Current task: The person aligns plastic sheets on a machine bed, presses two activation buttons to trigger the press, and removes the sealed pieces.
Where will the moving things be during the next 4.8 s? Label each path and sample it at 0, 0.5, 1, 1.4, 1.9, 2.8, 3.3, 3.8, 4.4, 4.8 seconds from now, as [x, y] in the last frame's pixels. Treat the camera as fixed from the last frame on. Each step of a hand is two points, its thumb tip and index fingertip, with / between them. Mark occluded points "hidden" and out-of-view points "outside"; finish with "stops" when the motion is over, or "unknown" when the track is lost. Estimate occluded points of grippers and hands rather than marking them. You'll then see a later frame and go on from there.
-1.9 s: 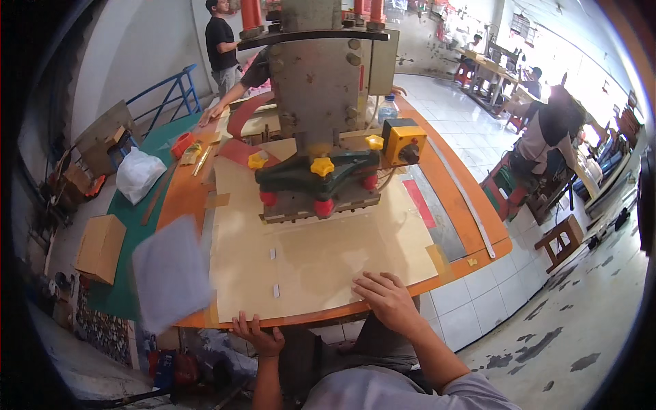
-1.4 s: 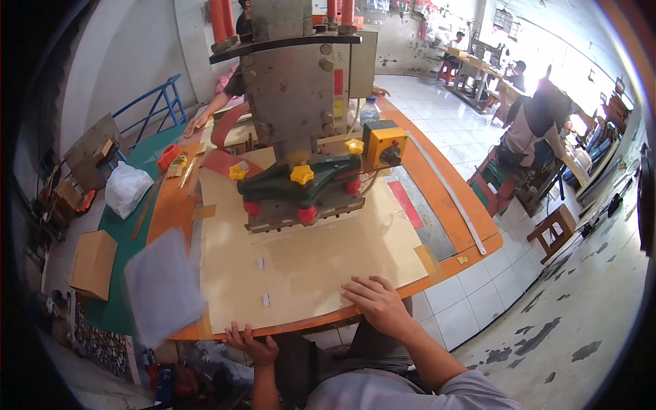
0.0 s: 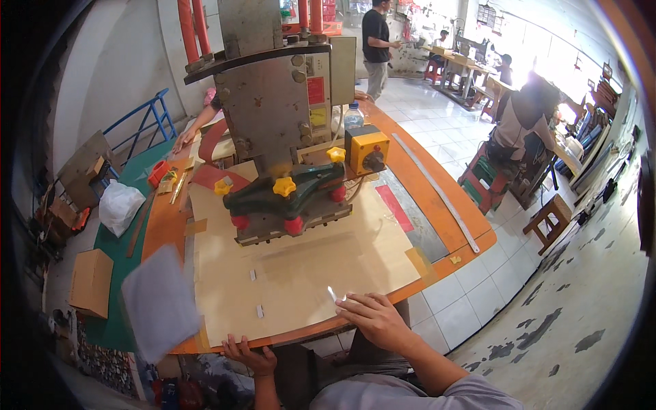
clear plastic sheet: [313, 287] [313, 287] [313, 287] [313, 287] [313, 287] [316, 295] [318, 307] [331, 303] [326, 287] [326, 289]
left hand: [263, 344]/[241, 334] [263, 344]/[240, 334] [263, 343]/[240, 335] [263, 344]/[240, 334] [263, 344]/[240, 334] [264, 348]/[243, 337] [272, 303]/[263, 286] [279, 279]/[275, 264] [265, 272]/[257, 255] [264, 273]/[259, 259]
right hand: [357, 319]/[339, 306] [353, 321]/[338, 307] [357, 319]/[338, 307] [353, 320]/[339, 308] [352, 322]/[339, 309] [360, 327]/[345, 316] [365, 341]/[353, 324] [357, 257]/[351, 242] [368, 240]/[366, 223] [371, 241]/[369, 224]

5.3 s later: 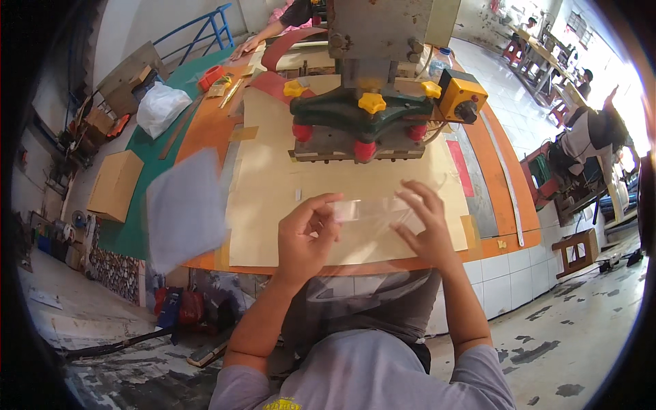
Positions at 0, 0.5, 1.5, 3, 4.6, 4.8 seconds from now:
clear plastic sheet: [369, 251] [368, 251] [364, 225] [377, 222] [443, 303] [442, 308]
left hand: [333, 215]/[336, 193] [341, 208]/[342, 202] [285, 181]/[298, 188] [305, 196]/[305, 179] [204, 236]/[198, 222] [208, 236]/[201, 222]
right hand: [397, 218]/[401, 187] [395, 209]/[394, 203] [436, 188]/[437, 168] [446, 188]/[448, 172] [464, 310]/[464, 309] [458, 313]/[457, 311]

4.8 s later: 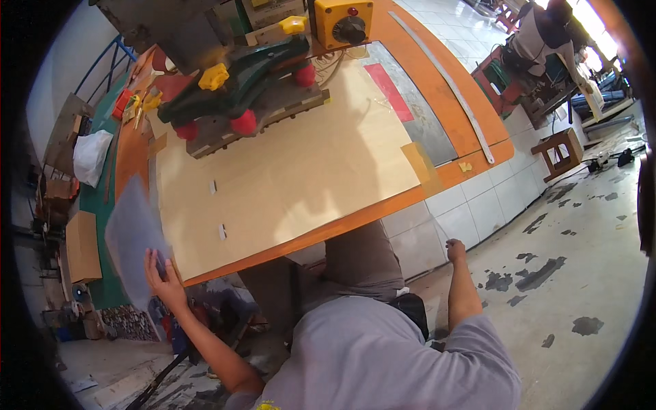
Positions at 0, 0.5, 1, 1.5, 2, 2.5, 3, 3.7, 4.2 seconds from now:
clear plastic sheet: [428, 240] [439, 249] hidden hidden hidden hidden hidden hidden hidden
clear plastic sheet: hidden hidden [139, 240] [138, 239] [135, 244] [287, 272] [309, 205] [300, 205] [305, 203]
left hand: [163, 260]/[153, 250] [157, 264]/[148, 257] [146, 256]/[148, 252] [134, 254]/[139, 250] [102, 265]/[109, 254] [316, 297]/[312, 270] [290, 242]/[275, 213] [241, 230]/[229, 204] unknown
right hand: [447, 241]/[445, 239] [450, 241]/[453, 237] [400, 233]/[402, 226] [342, 265]/[341, 254] [300, 296]/[292, 284] [338, 238]/[331, 221] [378, 185]/[377, 166] [354, 167]/[349, 143] [346, 164]/[341, 139]

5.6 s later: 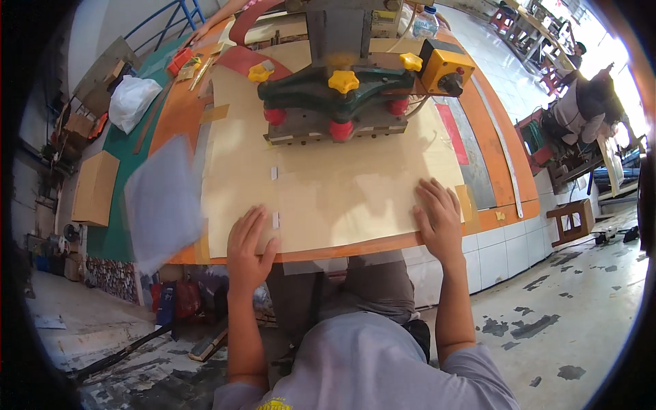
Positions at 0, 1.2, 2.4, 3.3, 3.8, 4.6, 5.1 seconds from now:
clear plastic sheet: [351, 213] [350, 209] [353, 204] [349, 206] [342, 206] [346, 196] [345, 195]
left hand: [272, 238]/[265, 211] [264, 261]/[245, 240] [273, 151]/[270, 140] unknown
right hand: [417, 206]/[420, 184] [436, 237]/[436, 213] [400, 142]/[399, 127] [356, 176]/[357, 143] [364, 205]/[365, 171] [361, 191]/[361, 159] [412, 192]/[413, 167]

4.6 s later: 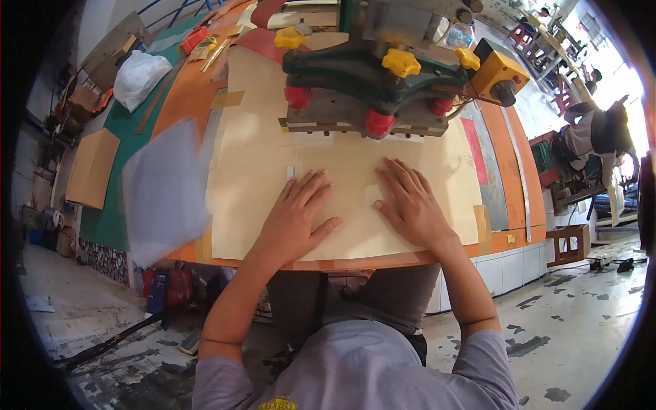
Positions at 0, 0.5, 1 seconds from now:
left hand: [335, 218]/[327, 184] [300, 230]/[302, 199] [300, 228]/[300, 200]
right hand: [380, 201]/[383, 166] [430, 206]/[434, 180] unknown

